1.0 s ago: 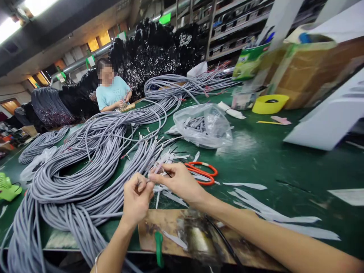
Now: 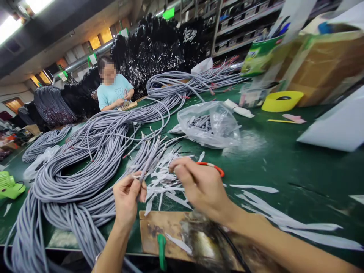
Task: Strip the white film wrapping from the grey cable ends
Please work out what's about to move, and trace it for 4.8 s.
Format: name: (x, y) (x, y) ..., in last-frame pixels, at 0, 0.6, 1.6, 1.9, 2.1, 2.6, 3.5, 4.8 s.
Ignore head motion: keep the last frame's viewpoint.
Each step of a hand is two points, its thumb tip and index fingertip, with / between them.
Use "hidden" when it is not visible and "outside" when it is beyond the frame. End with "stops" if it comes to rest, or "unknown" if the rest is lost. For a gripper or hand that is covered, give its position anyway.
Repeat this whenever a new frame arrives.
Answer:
grey cable with film-wrapped end: (140, 178) (155, 180) (151, 181) (153, 182) (152, 181) (150, 177) (153, 180) (153, 180)
thin dark metal blade: hidden hidden (177, 198) (175, 201) (177, 199) (183, 179) hidden hidden
left hand: (141, 178)/(144, 175) (150, 181)/(158, 179) (153, 179)/(152, 175) (157, 183)/(157, 181) (155, 181)/(156, 181) (153, 179)/(151, 174) (156, 182)/(155, 176) (156, 183)/(153, 177)
right hand: (174, 162)/(171, 168) (165, 177)/(164, 181) (156, 189)/(156, 180) (160, 179)/(157, 179) (160, 178)/(157, 178) (162, 171)/(160, 175) (158, 179)/(154, 182) (159, 176)/(158, 181)

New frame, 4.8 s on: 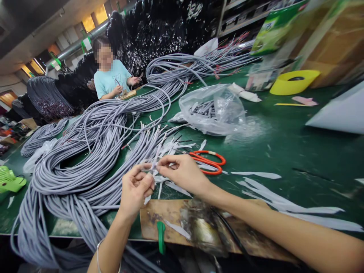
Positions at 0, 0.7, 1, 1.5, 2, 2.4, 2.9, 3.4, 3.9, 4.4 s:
grey cable with film-wrapped end: (152, 170) (148, 170) (147, 172) (148, 177) (151, 174) (132, 171) (154, 170) (153, 171) (149, 177) (92, 196)
thin dark metal blade: hidden hidden hidden hidden (179, 169) hidden hidden hidden (185, 208) (190, 272)
left hand: (155, 173)/(152, 167) (150, 172)/(149, 169) (149, 175)/(151, 171) (153, 171)/(154, 179) (158, 167)/(152, 179) (125, 157)/(127, 166) (156, 173)/(159, 170) (156, 172)/(156, 170) (145, 168)/(144, 165) (114, 157)/(117, 161)
right hand: (158, 166)/(157, 171) (157, 168)/(155, 161) (153, 169)/(155, 176) (157, 160)/(156, 166) (162, 160)/(163, 171) (167, 157)/(160, 165) (169, 151)/(159, 148) (156, 168)/(159, 173) (152, 195)/(156, 203) (153, 250)/(175, 260)

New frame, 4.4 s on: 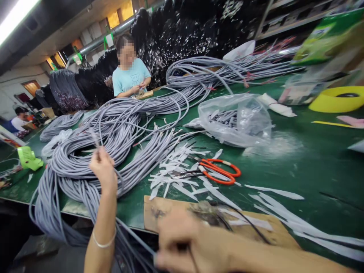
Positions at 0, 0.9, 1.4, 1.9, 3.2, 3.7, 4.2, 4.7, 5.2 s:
grey cable with film-wrapped end: (108, 182) (159, 168) (158, 168) (163, 172) (156, 158) (180, 174) (184, 173) (188, 173) (177, 164)
thin dark metal blade: (192, 258) hidden hidden (181, 185) hidden (207, 156) (209, 157) (202, 158) hidden
left hand: (129, 153)/(131, 156) (161, 168)/(163, 172) (159, 167)/(157, 183) (158, 168)/(165, 168) (166, 153)/(166, 162) (183, 172)/(187, 177) (179, 173)/(186, 172) (181, 173)/(186, 169) (170, 167)/(173, 162)
right hand: (160, 233)/(179, 247) (178, 156)/(173, 151) (174, 160)/(171, 154) (166, 173)/(164, 182) (185, 147)/(182, 155) (182, 160)/(188, 172) (183, 157)/(196, 175) (187, 155)/(206, 177) (193, 159)/(184, 161)

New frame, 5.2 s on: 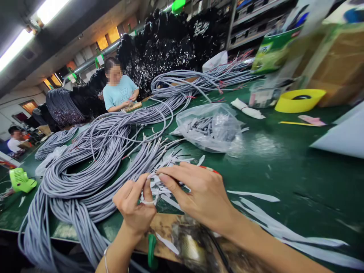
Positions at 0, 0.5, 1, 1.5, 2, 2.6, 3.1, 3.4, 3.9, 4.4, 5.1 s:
grey cable with film-wrapped end: (151, 177) (152, 178) (154, 180) (161, 180) (156, 181) (156, 183) (141, 174) (159, 183) (158, 179) (148, 172) (168, 188)
thin dark metal blade: hidden hidden hidden hidden (184, 184) (173, 174) (166, 180) (174, 159) (169, 162) hidden hidden
left hand: (146, 180)/(148, 175) (148, 181)/(149, 175) (151, 182)/(150, 175) (157, 183)/(157, 176) (152, 176)/(157, 178) (155, 185)/(161, 192) (141, 172)/(145, 180) (156, 185)/(163, 184) (158, 181)/(159, 182) (147, 173)/(147, 168) (166, 192)/(172, 191)
right hand: (162, 173)/(157, 174) (162, 175)/(159, 172) (161, 178)/(159, 177) (168, 175)/(170, 181) (160, 179)/(164, 193) (157, 173)/(161, 179) (154, 183)/(169, 195) (161, 163)/(168, 172) (162, 160)/(170, 169) (155, 156)/(159, 160) (157, 163)/(160, 168)

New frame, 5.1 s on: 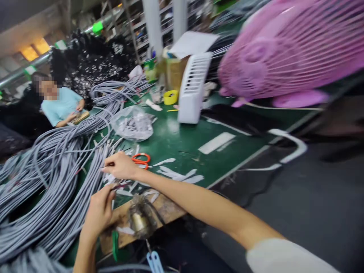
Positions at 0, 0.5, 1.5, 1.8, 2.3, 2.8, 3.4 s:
grey cable with film-wrapped end: (115, 188) (106, 194) (85, 200) (91, 198) (91, 198) (93, 191) (87, 203)
black thread snips: hidden hidden (107, 169) (99, 189) (105, 183) (108, 178) (103, 178)
left hand: (113, 192)/(119, 189) (107, 195)/(115, 196) (86, 199)/(94, 209) (89, 199)/(99, 208) (90, 200)/(97, 210) (91, 191)/(100, 188) (71, 190)/(82, 196)
right hand: (102, 170)/(106, 174) (105, 166)/(110, 172) (108, 168)/(105, 173) (94, 189)/(98, 194) (96, 180)/(99, 186) (92, 192)/(98, 189) (90, 184)/(97, 188)

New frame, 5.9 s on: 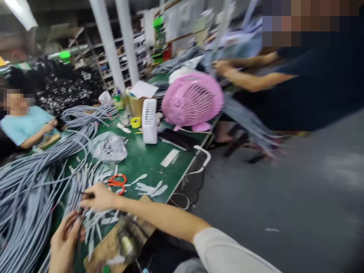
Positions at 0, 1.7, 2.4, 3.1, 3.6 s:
grey cable with film-wrapped end: (80, 214) hidden (78, 228) (72, 227) outside
orange-handled scissors: (115, 184) (98, 202) (99, 213) (103, 192) (114, 191)
black thread snips: (88, 196) (119, 220) stops
right hand: (81, 205)/(84, 204) (92, 206)/(103, 201) (92, 215)/(100, 213) (99, 192)/(107, 192) (112, 190)/(113, 190)

